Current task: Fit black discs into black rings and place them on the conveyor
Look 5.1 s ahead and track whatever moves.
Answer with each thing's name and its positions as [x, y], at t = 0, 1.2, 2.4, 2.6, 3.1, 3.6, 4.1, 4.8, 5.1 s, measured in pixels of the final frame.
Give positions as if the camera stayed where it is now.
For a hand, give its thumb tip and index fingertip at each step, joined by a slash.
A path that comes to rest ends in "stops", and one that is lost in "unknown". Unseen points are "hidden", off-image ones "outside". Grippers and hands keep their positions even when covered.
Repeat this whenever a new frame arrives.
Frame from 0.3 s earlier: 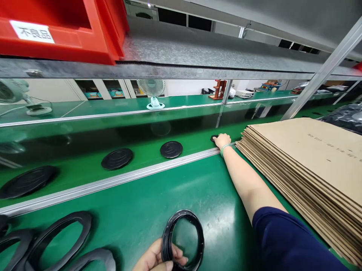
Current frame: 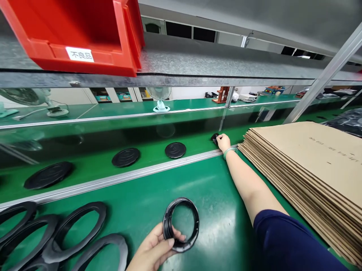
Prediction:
black plastic ring: [181, 224] [174, 217] [176, 221] [176, 221] [175, 223] [172, 221] [173, 222] stops
black ribbed disc: [216, 139] [186, 213] [179, 223] [178, 224] stops
left hand: [177, 235]/[177, 231] [181, 240]/[173, 222] [182, 244]/[171, 223] [182, 245]/[171, 221] [183, 246]/[171, 219] [183, 244]/[170, 217] [181, 248]/[169, 222] [182, 250]/[170, 227] [183, 247]/[171, 223]
right hand: [217, 138]/[217, 138] [193, 215]/[185, 196] [186, 215]/[180, 211] [186, 216]/[181, 209] [188, 216]/[180, 208] [181, 228]/[178, 217] [185, 225]/[177, 225] [183, 229]/[173, 219] [182, 228]/[173, 219]

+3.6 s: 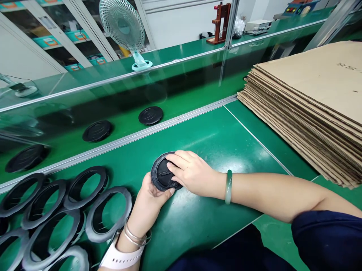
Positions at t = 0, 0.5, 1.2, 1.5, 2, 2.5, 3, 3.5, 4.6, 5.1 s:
black plastic ring: [169, 172] [170, 173] [172, 174] [172, 173] [171, 171] [172, 170] [186, 153] [187, 135] [166, 113] [166, 113]
black ribbed disc: [169, 173] [170, 174] [172, 174] [172, 174] [171, 171] [172, 170] [186, 153] [187, 134] [165, 113] [165, 113]
black plastic ring: [109, 214] [109, 214] [109, 214] [109, 214] [109, 214] [109, 214] [109, 214] [163, 198] hidden hidden
black ribbed disc: hidden [241, 79] [241, 79] [241, 79] [241, 79] [241, 79] [241, 79] [241, 79] hidden [213, 81]
left hand: [176, 187]/[164, 169] [175, 190]/[163, 173] [177, 191]/[165, 177] [177, 189]/[166, 174] [176, 186]/[161, 169] [176, 187]/[161, 169] [173, 192]/[166, 174] [163, 212]/[167, 189] unknown
right hand: [173, 176]/[169, 169] [176, 174]/[169, 174] [174, 177]/[164, 171] [173, 176]/[164, 171] [174, 159]/[175, 157] [171, 166]/[175, 158] [176, 159]/[176, 146] [188, 132]/[184, 129] unknown

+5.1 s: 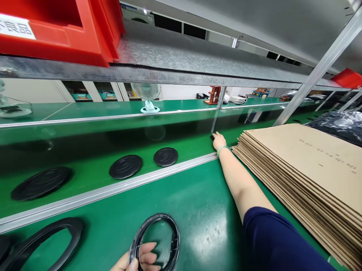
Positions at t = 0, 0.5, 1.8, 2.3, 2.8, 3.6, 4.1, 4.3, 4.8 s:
black plastic ring: hidden [148, 242] [149, 243] [148, 242] [149, 243] [148, 256] [149, 259] [155, 259] [158, 246]
black ribbed disc: [214, 137] [210, 142] outside [167, 259] outside outside outside outside outside
right hand: [214, 138]/[212, 135] [210, 139]/[212, 140] [182, 209]/[176, 200] [187, 200]/[184, 189] [185, 205]/[183, 192] [167, 242]/[166, 225] [158, 243]/[155, 235] [162, 238]/[161, 229] [162, 239]/[161, 232]

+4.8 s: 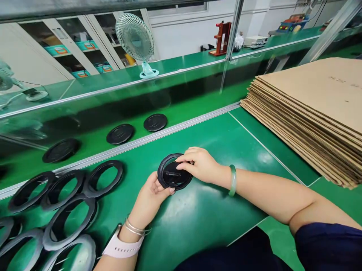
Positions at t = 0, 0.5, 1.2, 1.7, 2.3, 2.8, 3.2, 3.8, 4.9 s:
black plastic ring: [175, 172] [176, 173] [176, 173] [175, 173] [176, 174] [175, 174] [175, 174] [178, 177] [157, 172]
black ribbed disc: [176, 175] [177, 173] [177, 173] [177, 173] [178, 177] [177, 175] [177, 175] [180, 178] [192, 161]
left hand: [177, 187]/[169, 175] [180, 188]/[170, 176] [180, 189]/[169, 173] [180, 189]/[169, 175] [180, 189]/[170, 173] [180, 189]/[169, 175] [181, 189]/[170, 174] [182, 192]/[172, 175] [164, 181]/[155, 173]
right hand: [176, 166]/[175, 164] [178, 165]/[176, 163] [177, 166]/[176, 163] [178, 167]/[178, 164] [179, 167]/[178, 168] [178, 166]/[179, 167] [178, 166]/[179, 163] [181, 166]/[179, 161] [193, 157]/[194, 159]

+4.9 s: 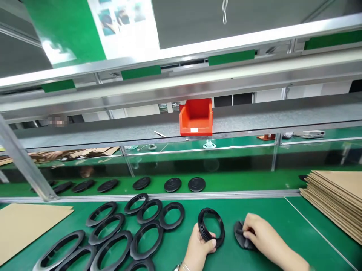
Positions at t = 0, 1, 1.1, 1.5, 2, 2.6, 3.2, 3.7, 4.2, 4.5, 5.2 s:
black plastic ring: [211, 228] hidden hidden hidden [212, 231] [221, 232] stops
black ribbed disc: [244, 235] [232, 208] [231, 208] [232, 217] [223, 221] [224, 225] [224, 231] [224, 231] [224, 232] stops
right hand: [245, 231]/[246, 234] [227, 200]/[229, 207] [229, 200]/[230, 206] [229, 205]/[227, 209] [225, 215]/[222, 215] [226, 220]/[224, 218] [226, 225]/[223, 222] [226, 225]/[224, 224] [227, 229]/[226, 223] [228, 229]/[223, 223] [223, 234]/[225, 238]

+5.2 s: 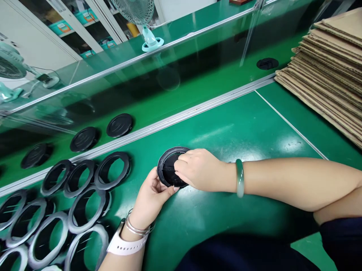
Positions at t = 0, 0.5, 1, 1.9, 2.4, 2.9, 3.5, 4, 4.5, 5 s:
black plastic ring: [175, 167] [174, 166] [174, 166] [175, 166] [175, 166] [173, 166] [173, 166] [173, 164] [179, 159] [158, 98]
black ribbed disc: [175, 169] [174, 168] [174, 168] [174, 168] [175, 168] [173, 166] [173, 167] [173, 165] [179, 159] [158, 98]
black plastic ring: [112, 170] [112, 170] [112, 170] [112, 170] [112, 170] [112, 170] [112, 170] [112, 170] [112, 170] [170, 168]
left hand: [180, 186]/[170, 171] [180, 185]/[169, 174] [180, 185]/[170, 173] [183, 184]/[170, 172] [183, 184]/[169, 171] [181, 182]/[168, 168] [180, 180]/[165, 162] [180, 179]/[166, 161] [152, 176]/[144, 162] [173, 189]/[181, 167]
right hand: [177, 172]/[181, 172] [177, 172]/[183, 174] [177, 170]/[181, 171] [178, 169]/[180, 170] [181, 169]/[177, 171] [177, 171]/[167, 164] [175, 155]/[178, 151] [175, 154]/[179, 149] [173, 162]/[174, 145] [166, 100]/[157, 93]

